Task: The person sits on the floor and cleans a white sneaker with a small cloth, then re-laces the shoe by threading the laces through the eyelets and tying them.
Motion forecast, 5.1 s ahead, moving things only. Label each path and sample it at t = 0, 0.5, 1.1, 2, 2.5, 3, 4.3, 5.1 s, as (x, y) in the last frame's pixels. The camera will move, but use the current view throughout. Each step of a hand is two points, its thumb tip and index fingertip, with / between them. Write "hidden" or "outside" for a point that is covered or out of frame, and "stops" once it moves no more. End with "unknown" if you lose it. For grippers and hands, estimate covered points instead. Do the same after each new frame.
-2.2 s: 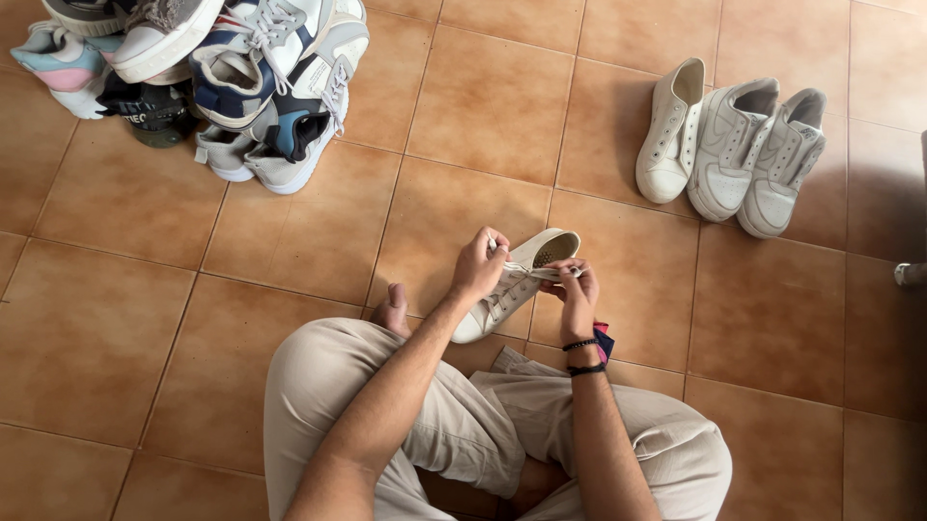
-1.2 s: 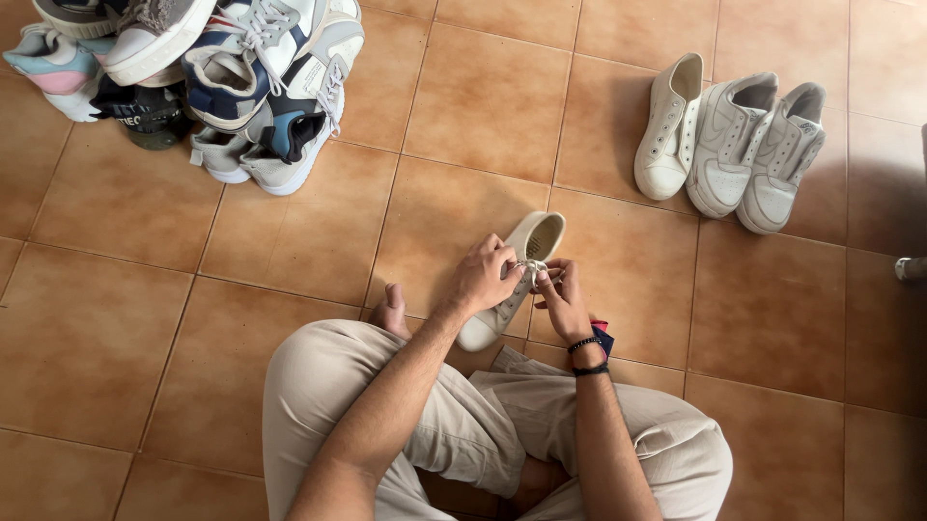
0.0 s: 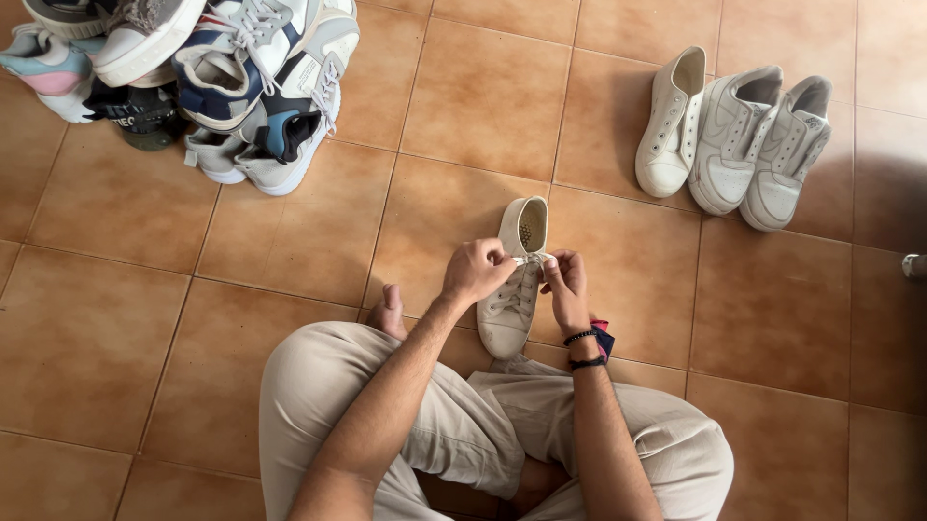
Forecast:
white shoelace: (529, 263) (532, 263) (533, 258) (533, 257) (524, 256) (522, 256) (512, 268) (513, 281)
left hand: (511, 261)/(498, 267) (512, 262)/(525, 237) (517, 267)/(515, 251) (519, 262)/(515, 257) (513, 269)/(508, 256) (512, 258)/(509, 253) (390, 197)/(352, 176) (496, 268)/(510, 260)
right hand: (552, 259)/(550, 259) (562, 259)/(563, 253) (598, 253)/(594, 257) (536, 265)/(540, 261) (522, 273)/(525, 255) (523, 276)/(536, 244) (699, 271)/(723, 264) (551, 278)/(535, 271)

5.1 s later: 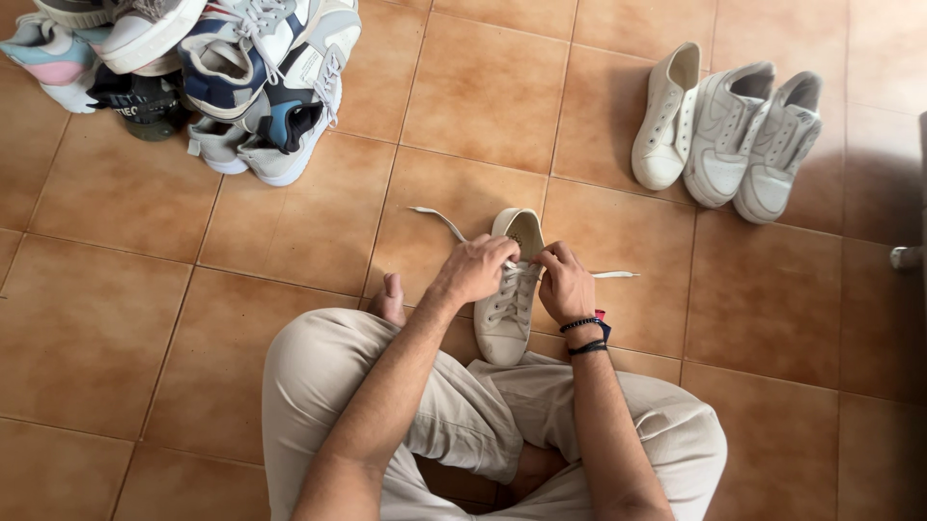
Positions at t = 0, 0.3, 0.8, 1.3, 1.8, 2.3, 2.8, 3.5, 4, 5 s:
cream canvas sneaker: (508, 287) (508, 289) (504, 287) (507, 286) (509, 293) (509, 293) (498, 295) (479, 305) (457, 318) (464, 315)
white shoelace: (514, 274) (516, 278) (516, 274) (515, 267) (523, 274) (521, 284) (504, 289) (490, 301) (473, 302) (467, 304)
left hand: (497, 261)/(511, 254) (497, 269)/(505, 262) (508, 267)/(512, 258) (493, 251)/(495, 248) (442, 229)/(443, 228) (329, 217)/(317, 204) (488, 292)/(511, 264) (484, 309)/(475, 286) (463, 302)/(455, 302) (463, 330)/(459, 330)
right hand: (552, 271)/(536, 264) (556, 275)/(541, 265) (520, 277)/(522, 261) (546, 279)/(538, 275) (607, 295)/(611, 288) (722, 316)/(748, 309) (498, 322)/(516, 272) (484, 337)/(484, 284) (484, 353)/(474, 319) (471, 308)/(469, 317)

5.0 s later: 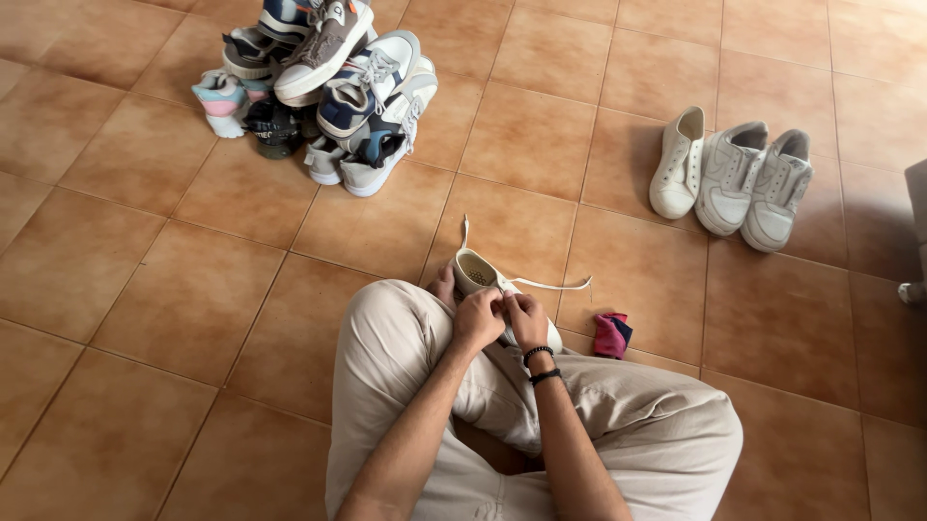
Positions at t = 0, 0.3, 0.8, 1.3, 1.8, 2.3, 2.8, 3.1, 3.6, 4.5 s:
cream canvas sneaker: (503, 300) (498, 297) (501, 300) (497, 296) (499, 297) (495, 295) (497, 297) (498, 295) (495, 289) (522, 267)
white shoelace: (505, 288) (503, 287) (506, 293) (504, 302) (506, 302) (508, 316) (475, 312) (456, 288) (449, 261) (449, 261)
left hand: (502, 305)/(499, 305) (495, 298)/(495, 299) (509, 307)/(507, 309) (505, 295)/(494, 309) (512, 316)/(504, 322) (502, 300)/(495, 307) (405, 245)/(409, 249) (379, 230)/(364, 225) (493, 288)/(498, 273) (518, 247)/(523, 240)
right hand: (508, 293)/(506, 303) (511, 299)/(507, 306) (517, 304)/(504, 310) (519, 315)/(515, 325) (517, 303)/(504, 313) (517, 323)/(512, 332) (517, 307)/(510, 319) (523, 306)/(522, 299) (510, 288)/(498, 274) (538, 263)/(537, 258)

